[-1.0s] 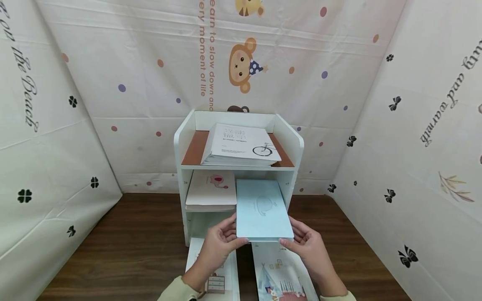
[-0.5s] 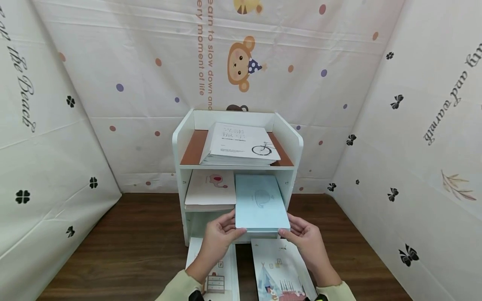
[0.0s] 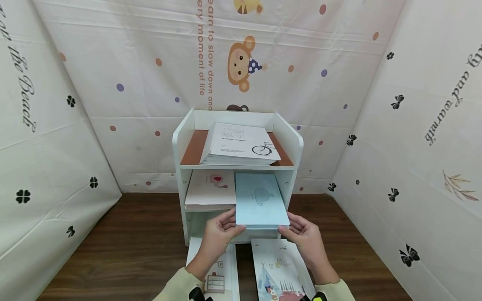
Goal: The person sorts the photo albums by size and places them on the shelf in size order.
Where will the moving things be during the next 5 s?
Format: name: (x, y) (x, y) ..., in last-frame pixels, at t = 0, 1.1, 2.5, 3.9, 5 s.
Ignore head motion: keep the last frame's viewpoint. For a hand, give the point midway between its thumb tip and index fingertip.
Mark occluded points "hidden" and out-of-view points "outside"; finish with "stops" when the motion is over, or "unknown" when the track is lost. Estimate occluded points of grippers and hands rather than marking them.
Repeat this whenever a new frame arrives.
stack of light blue albums: (261, 199) (260, 194) (258, 190) stops
right hand: (284, 222) (284, 220) (283, 213) stops

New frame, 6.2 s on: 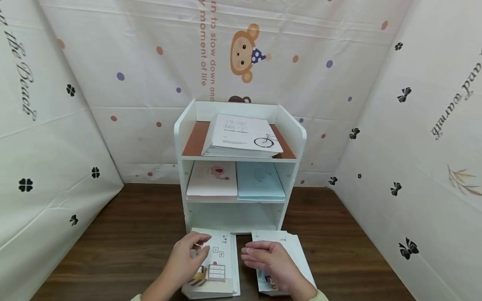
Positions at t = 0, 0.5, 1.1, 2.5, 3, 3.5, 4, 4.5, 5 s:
stack of albums with yellow armchair cover: (213, 262) (213, 262) (211, 261) (210, 261) (211, 258) (213, 252) (215, 247) (215, 244) (215, 242)
left hand: (211, 247) (195, 254) (190, 263) (188, 262) (188, 261) (191, 258) (191, 265) stops
right hand: (248, 250) (247, 258) (240, 263) (242, 259) (235, 262) stops

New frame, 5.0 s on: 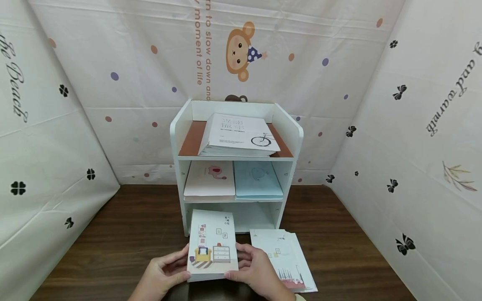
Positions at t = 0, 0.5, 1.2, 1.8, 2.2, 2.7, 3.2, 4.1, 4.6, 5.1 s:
stack of albums with yellow armchair cover: (212, 242) (211, 240) (210, 237) (207, 236) (208, 234) (207, 232) (207, 230) (207, 224) (209, 222) (209, 221)
left hand: (188, 264) (187, 258) (188, 255) (187, 252) (187, 249) (187, 247) (188, 244) (190, 240) (191, 237) (191, 235)
right hand: (231, 262) (229, 258) (226, 257) (223, 255) (223, 253) (223, 252) (224, 251) (225, 246) (226, 244) (225, 240)

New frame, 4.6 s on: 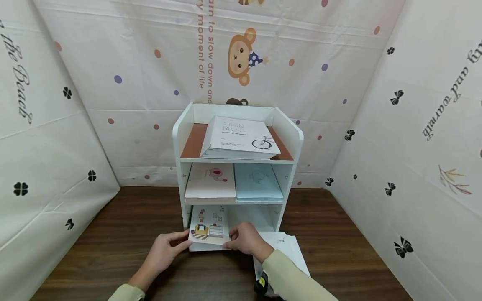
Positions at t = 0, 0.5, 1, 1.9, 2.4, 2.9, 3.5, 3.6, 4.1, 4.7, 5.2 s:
left hand: (191, 239) (191, 236) (189, 235) (190, 232) (190, 231) (190, 232) (200, 239) (203, 240) (217, 250) (231, 259) (241, 262)
right hand: (226, 246) (225, 242) (225, 240) (226, 233) (227, 233) (227, 233) (233, 237) (235, 237) (247, 243) (267, 253) (286, 256)

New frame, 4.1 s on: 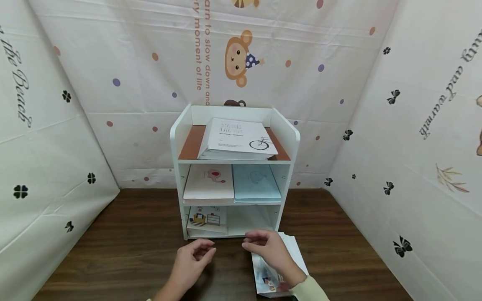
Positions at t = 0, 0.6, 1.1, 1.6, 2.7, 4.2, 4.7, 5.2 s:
stack of albums with blue tent cover: (273, 269) (273, 269) (273, 269) (273, 269) (270, 256) (264, 243) (256, 237) (246, 229)
left hand: (215, 251) (230, 260) (240, 262) (247, 265) (259, 265) (255, 255) (248, 257) (239, 252)
right hand: (245, 244) (265, 254) (285, 256) (299, 259) (305, 259) (292, 256) (285, 251) (280, 253)

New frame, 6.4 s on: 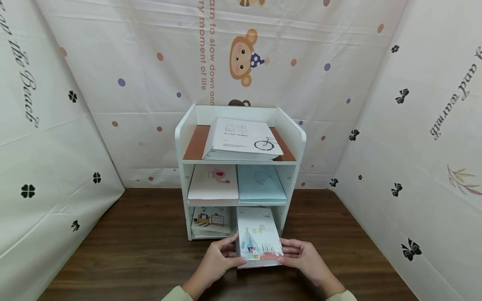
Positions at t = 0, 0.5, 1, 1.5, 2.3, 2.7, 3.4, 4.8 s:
stack of albums with blue tent cover: (258, 234) (260, 231) (260, 229) (261, 227) (260, 224) (260, 222) (260, 220) (258, 219)
left hand: (244, 248) (247, 244) (248, 241) (249, 239) (248, 236) (248, 234) (246, 233) (244, 231)
right hand: (282, 252) (282, 251) (281, 250) (282, 247) (281, 243) (281, 240) (281, 237) (281, 236)

